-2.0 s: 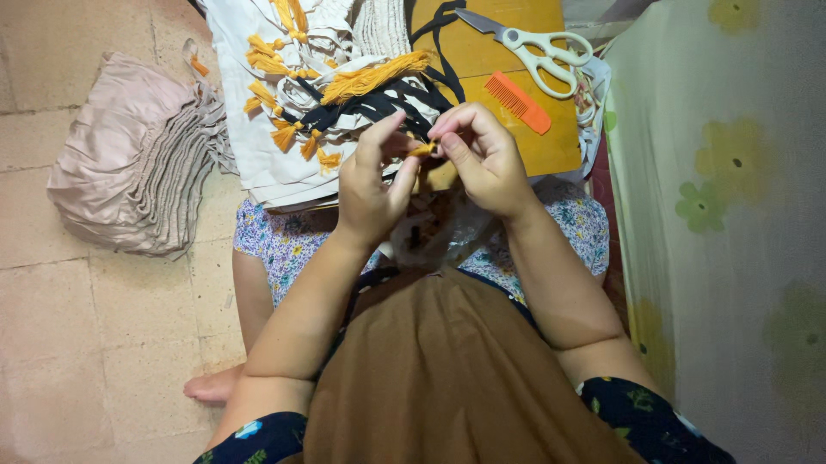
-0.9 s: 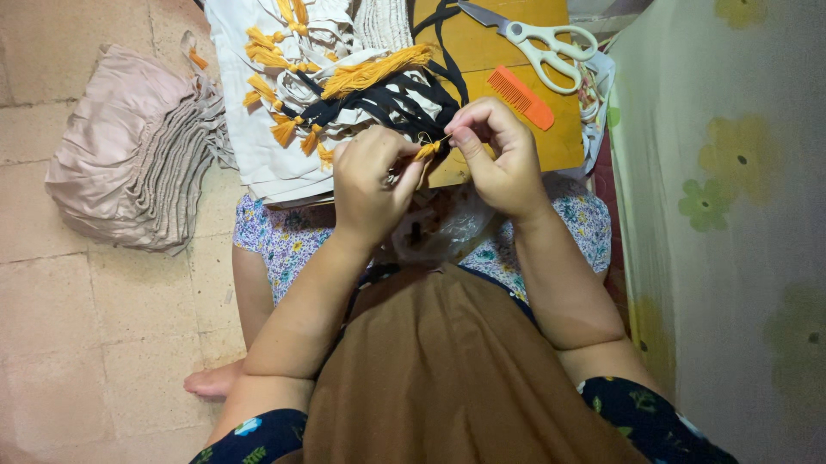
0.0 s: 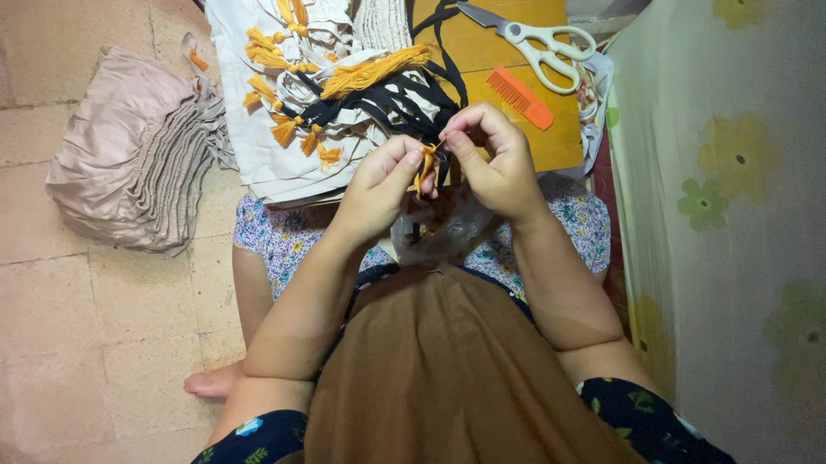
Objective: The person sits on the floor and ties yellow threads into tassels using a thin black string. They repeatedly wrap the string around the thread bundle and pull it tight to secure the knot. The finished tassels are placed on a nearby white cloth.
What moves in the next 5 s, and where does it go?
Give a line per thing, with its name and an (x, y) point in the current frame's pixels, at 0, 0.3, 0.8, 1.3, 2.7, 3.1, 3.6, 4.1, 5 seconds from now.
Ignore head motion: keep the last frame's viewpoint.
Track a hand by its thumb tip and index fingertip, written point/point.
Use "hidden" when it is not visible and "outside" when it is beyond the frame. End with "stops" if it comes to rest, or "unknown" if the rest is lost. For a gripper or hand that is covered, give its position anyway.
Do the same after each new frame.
yellow thread tassel on black string: (426, 161) (428, 162) (431, 162) (433, 160) (433, 149) (434, 152) (433, 158) (431, 165) (437, 178)
left hand: (417, 150)/(433, 163) (415, 148)/(430, 154) (423, 155)/(440, 162) (422, 158)/(434, 161) (430, 149)/(435, 146) (425, 150)/(425, 146) (427, 156)/(432, 146) (428, 141)/(433, 140) (415, 135)/(421, 140)
right hand: (452, 129)/(450, 132) (447, 121)/(445, 123) (452, 121)/(448, 124) (451, 160)/(449, 162) (451, 148)/(446, 155) (451, 159)/(463, 158) (431, 160)/(437, 155) (437, 163)/(436, 163) (448, 159)/(443, 161)

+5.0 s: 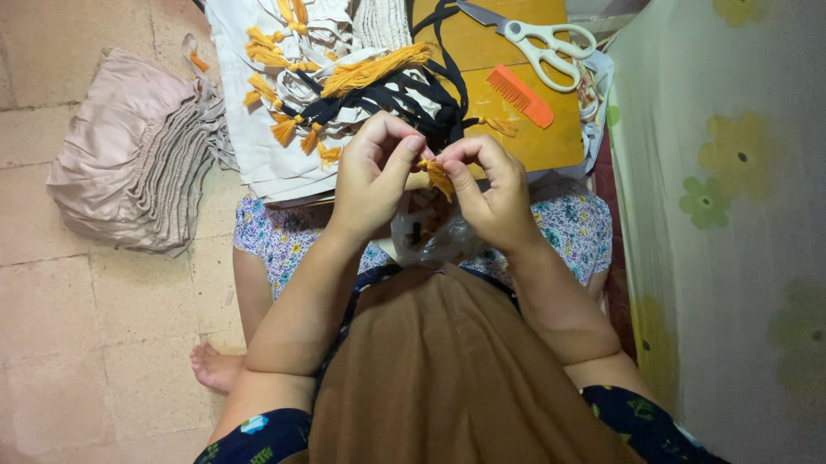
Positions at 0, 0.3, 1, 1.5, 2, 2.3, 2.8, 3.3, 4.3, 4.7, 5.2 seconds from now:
yellow thread tassel on black string: (438, 177) (433, 176) (433, 177) (428, 182) (454, 163) (454, 155) (450, 152) (447, 150) (444, 145) (452, 151) (454, 152)
left hand: (416, 133)/(422, 139) (415, 134)/(420, 138) (414, 134)/(417, 137) (416, 135)/(416, 150) (391, 116)/(396, 116) (430, 144)/(431, 125) (453, 161)/(449, 148) (452, 161)/(434, 129) (444, 150)/(419, 102) (451, 152)/(432, 106) (461, 164)/(451, 112)
right hand: (449, 157)/(444, 160) (453, 153)/(446, 146) (444, 169)/(447, 170) (445, 177)/(447, 184) (461, 143)/(462, 151) (464, 121)/(467, 126) (452, 119)/(457, 123) (474, 127)/(465, 119) (478, 123)/(471, 133) (459, 131)/(458, 131) (467, 139)/(460, 135)

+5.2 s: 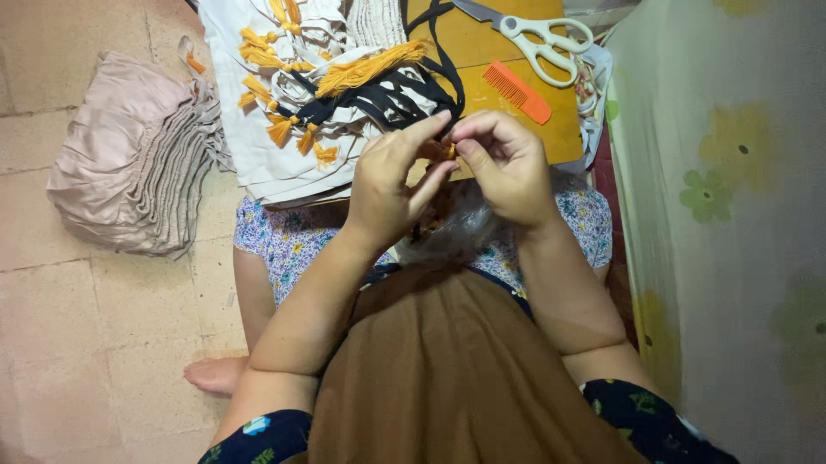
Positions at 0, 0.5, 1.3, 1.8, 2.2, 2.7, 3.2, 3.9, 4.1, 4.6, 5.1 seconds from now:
yellow thread tassel on black string: (449, 151) (446, 160) (447, 146) (446, 154) (443, 151) (442, 166) (435, 163) (431, 170) (427, 141) (440, 138) (438, 129)
left hand: (457, 162)/(445, 111) (442, 144)/(449, 133) (438, 146)/(441, 147) (441, 149)/(438, 153) (433, 151)/(433, 159) (428, 152)/(432, 160) (427, 147)/(425, 158) (430, 160)/(435, 161) (438, 163)/(441, 156) (436, 154)/(440, 159) (431, 153)/(432, 159)
right hand: (462, 137)/(455, 133) (452, 133)/(454, 124) (445, 149)/(456, 149) (465, 149)/(472, 137) (457, 151)/(461, 149) (452, 137)/(450, 137) (460, 149)/(455, 146) (439, 173)/(439, 167) (445, 172)/(443, 170) (457, 135)/(447, 132) (436, 159)/(445, 157)

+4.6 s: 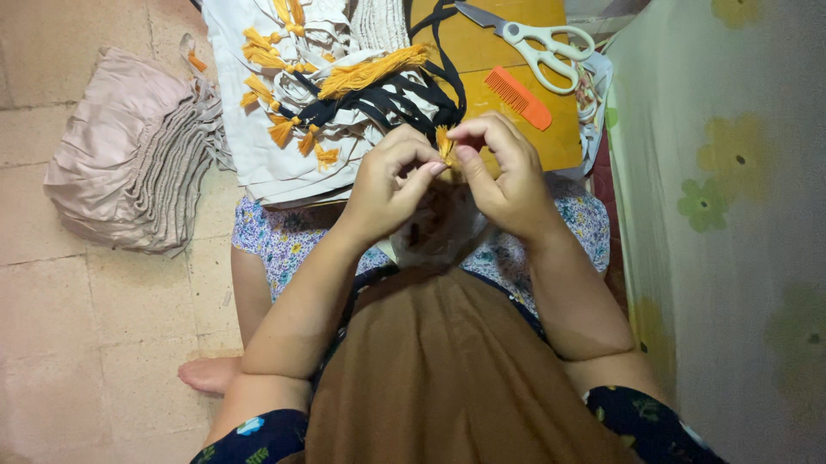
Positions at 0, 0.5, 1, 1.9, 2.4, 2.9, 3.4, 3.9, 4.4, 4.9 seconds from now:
yellow thread tassel on black string: (444, 143) (442, 134) (434, 151) (443, 179) (446, 196) (447, 163) (473, 130) (462, 158) (450, 141) (441, 142)
left hand: (440, 159)/(443, 164) (434, 158)/(435, 164) (433, 158)/(434, 162) (440, 170)/(438, 182) (442, 172)/(439, 184) (431, 156)/(432, 178) (456, 154)/(457, 152) (441, 172)/(446, 156) (442, 151)/(429, 131) (434, 154)/(426, 155)
right hand: (461, 141)/(450, 137) (439, 165)/(448, 163) (441, 155)/(443, 161) (436, 181)/(447, 172) (448, 167)/(448, 174) (465, 151)/(469, 165) (524, 88)/(521, 94) (437, 186)/(445, 151) (474, 114)/(450, 131) (429, 151)/(430, 150)

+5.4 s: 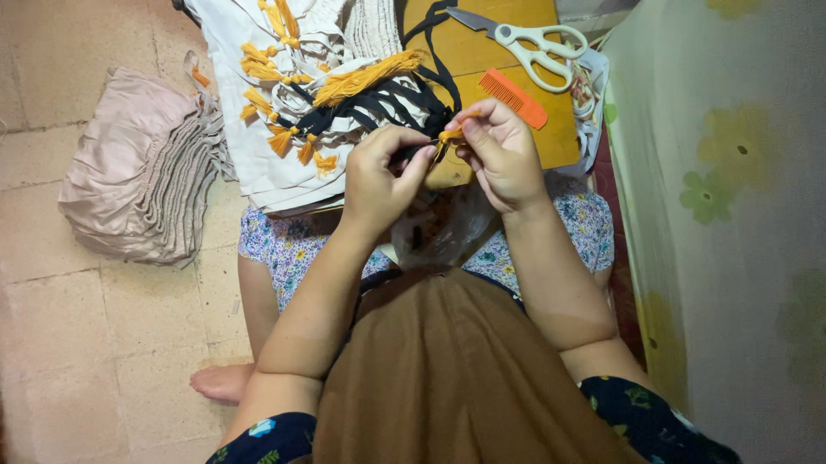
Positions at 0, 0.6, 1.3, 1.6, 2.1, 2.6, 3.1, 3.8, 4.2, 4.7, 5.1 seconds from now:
yellow thread tassel on black string: (450, 135) (440, 138) (448, 160) (455, 168) (452, 140) (455, 147) (447, 148) (451, 142) (448, 142) (452, 149) (461, 152)
left hand: (430, 146)/(428, 141) (427, 164)/(421, 133) (440, 154)/(435, 139) (448, 156)/(439, 145) (440, 159)/(439, 151) (434, 157)/(437, 144) (434, 144)/(436, 139) (432, 147)/(437, 141) (431, 146)/(432, 142) (437, 150)/(445, 143) (436, 159)/(441, 151)
right hand: (465, 117)/(463, 116) (458, 133)/(456, 129) (460, 128)/(457, 133) (467, 118)/(463, 141) (485, 108)/(494, 136) (456, 144)/(449, 134) (451, 145)/(454, 144) (450, 150)/(448, 129) (449, 159)/(456, 135) (457, 147)/(452, 137) (430, 179)/(444, 138)

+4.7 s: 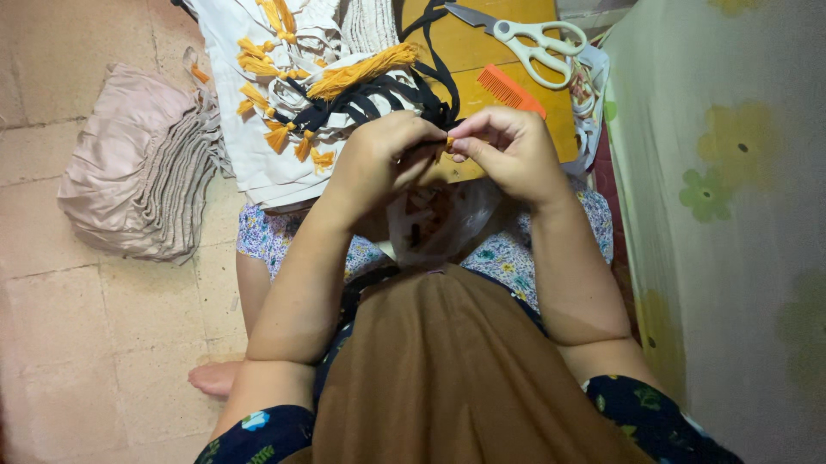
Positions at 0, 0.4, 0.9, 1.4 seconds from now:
yellow thread tassel on black string: (450, 144) (459, 147) (458, 158) (442, 129)
left hand: (436, 145)/(443, 137) (434, 154)/(439, 146) (436, 153)/(435, 144) (416, 122)/(401, 105)
right hand: (455, 142)/(451, 132) (429, 174)/(442, 133) (432, 161)/(433, 137) (446, 131)/(444, 128)

